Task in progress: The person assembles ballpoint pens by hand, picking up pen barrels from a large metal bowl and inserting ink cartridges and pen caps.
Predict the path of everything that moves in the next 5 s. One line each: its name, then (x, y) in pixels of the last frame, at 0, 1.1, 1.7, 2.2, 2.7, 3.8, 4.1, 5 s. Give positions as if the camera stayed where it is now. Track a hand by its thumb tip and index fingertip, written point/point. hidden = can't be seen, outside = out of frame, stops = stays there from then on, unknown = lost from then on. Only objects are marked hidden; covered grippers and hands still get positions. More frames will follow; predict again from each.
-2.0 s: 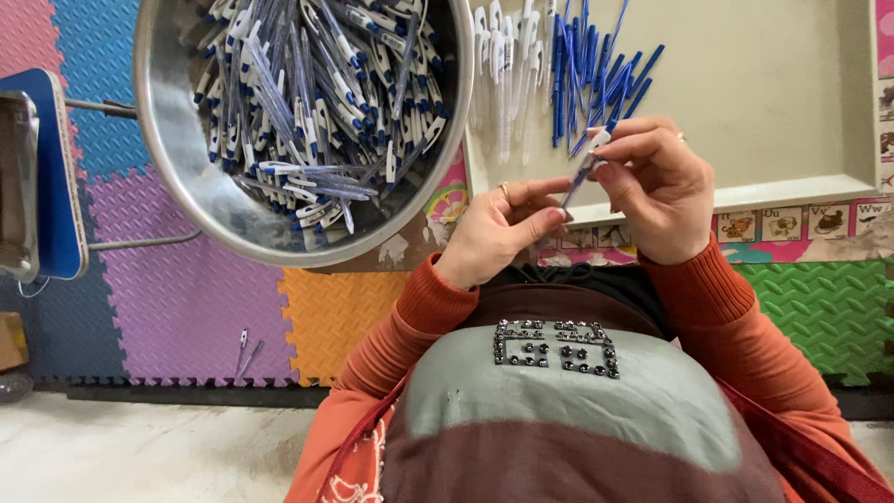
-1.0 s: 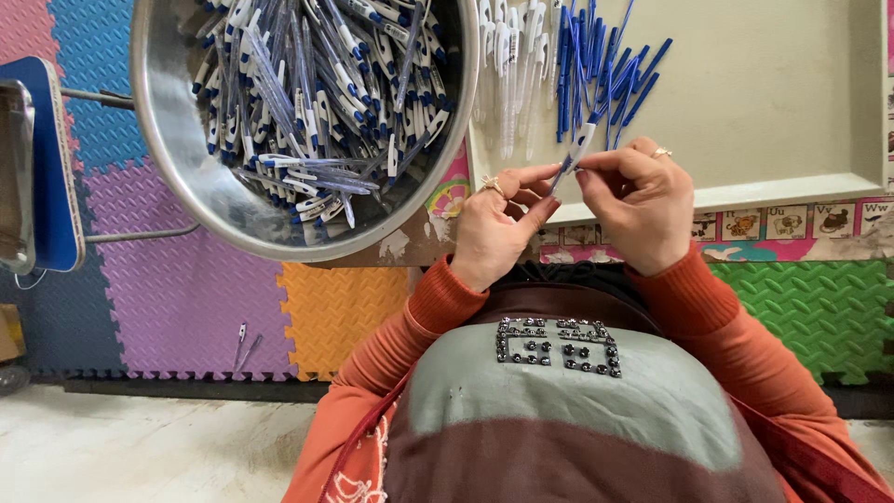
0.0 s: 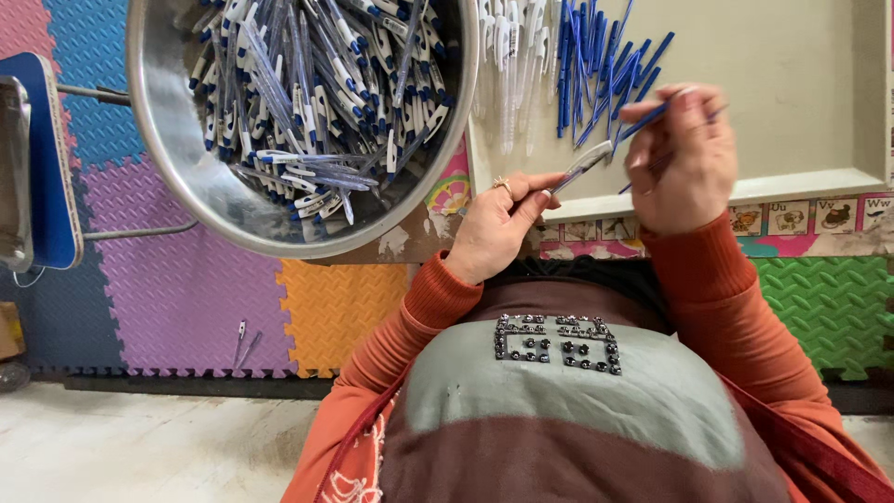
clear pen barrel with white clip: (573, 173) (561, 169) (542, 113) (528, 117) (549, 124) hidden hidden hidden
blue ink refill: (636, 129) (633, 146) (681, 125) (657, 123) (631, 127) stops
thin blue poking stick: (691, 134) (667, 153) (733, 145) (701, 89) (619, 165) (861, 42) (659, 271) (671, 255)
left hand: (545, 194)/(563, 178) (557, 177)/(564, 150) (547, 165)/(552, 139) (536, 161)/(536, 154) (549, 162)/(550, 156) (558, 182)/(551, 123) (415, 144)/(420, 119) (445, 141)/(458, 72)
right hand: (685, 94)/(673, 104) (632, 137)/(623, 126) (705, 105)/(708, 98) (655, 92)/(684, 63) (587, 159)/(584, 161) (822, 12)/(822, 25) (646, 279)/(629, 278) (660, 259)/(651, 249)

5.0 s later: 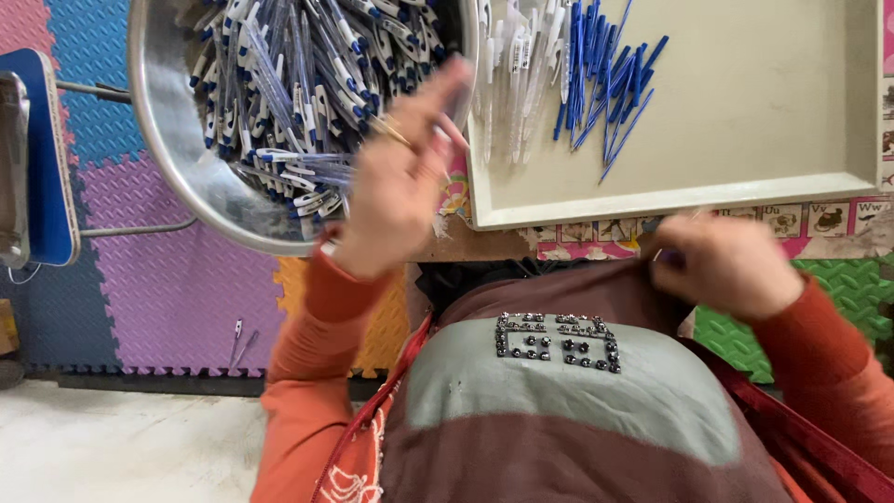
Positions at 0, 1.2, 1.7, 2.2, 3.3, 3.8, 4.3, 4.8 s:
clear pen barrel with white clip: hidden (568, 172) (561, 173) (570, 178) (544, 180) (556, 152) (559, 149) (559, 165)
blue ink refill: hidden hidden hidden hidden (696, 113) (640, 134) (638, 92) (604, 101)
thin blue poking stick: (668, 257) hidden hidden (644, 166) (710, 147) (672, 144) (666, 119) (651, 155)
left hand: (446, 140)/(461, 73) (548, 202)/(562, 179) (549, 205)/(560, 182) (551, 206)/(561, 183) (515, 197)/(533, 189) (540, 176)/(551, 160) (541, 174)/(551, 158) (552, 171)/(568, 144)
right hand: (657, 261)/(648, 251) (585, 178)/(585, 172) (581, 172)/(578, 169) (609, 148)/(593, 137) (696, 110)/(683, 119) (632, 122)/(627, 153) (624, 103)/(617, 112) (614, 138)/(597, 137)

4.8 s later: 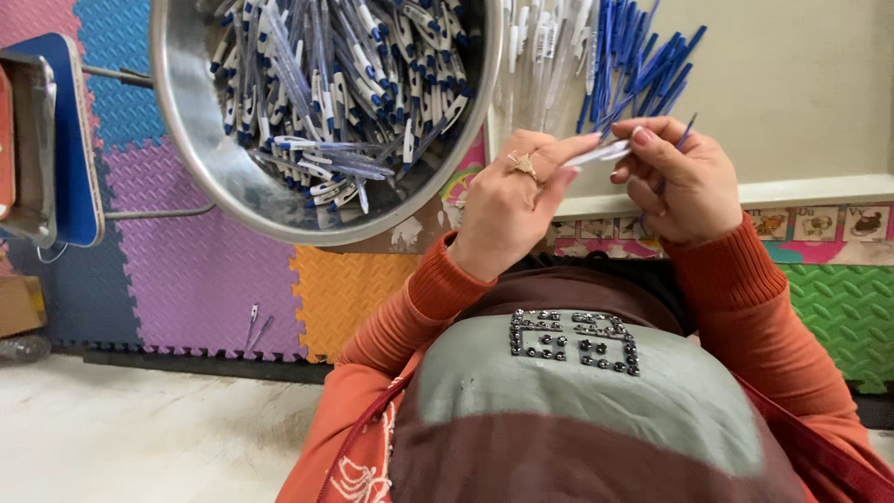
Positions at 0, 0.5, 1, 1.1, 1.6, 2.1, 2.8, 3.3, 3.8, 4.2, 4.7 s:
clear pen barrel with white clip: (580, 159) (567, 160) (532, 104) (519, 105) (507, 107) (507, 107) (507, 107) (507, 107) (507, 107) (507, 107) hidden
thin blue poking stick: (676, 151) (692, 153) (786, 140) (780, 139) hidden hidden (727, 94) (736, 95) (746, 96) (756, 97) hidden
left hand: (571, 165)/(590, 138) (568, 168)/(573, 139) (533, 148)/(545, 143) (529, 148)/(537, 145) (520, 152)/(527, 141) (517, 195)/(525, 187) (526, 207)/(538, 199) (490, 218)/(502, 209) (331, 139)/(337, 125) (411, 138)/(401, 123) (435, 145)/(439, 127)
right hand: (638, 132)/(620, 131) (640, 151)/(621, 137) (725, 125)/(729, 128) (709, 134)/(720, 129) (789, 52)/(795, 48) unknown

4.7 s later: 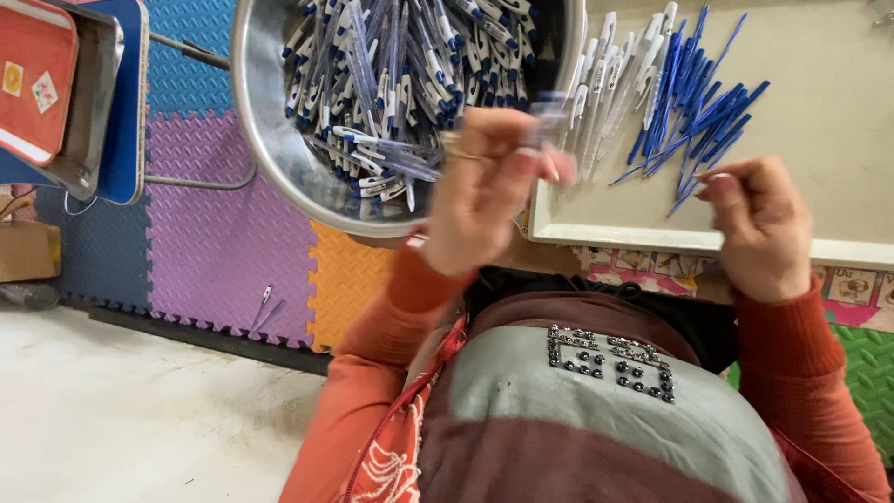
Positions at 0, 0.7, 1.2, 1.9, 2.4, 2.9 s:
clear pen with white clip and blue tip: (545, 123) (624, 180) (630, 188) (630, 187) (630, 189) (621, 186)
left hand: (534, 155)/(541, 138) (614, 199)/(628, 160) (616, 209)/(630, 168) (616, 209)/(627, 168) (615, 211)/(628, 170) (607, 201)/(620, 171)
right hand: (720, 176)/(713, 180) (646, 191)/(644, 180) (640, 199)/(639, 190) (639, 202)/(637, 193) (644, 201)/(640, 193) (874, 235)/outside

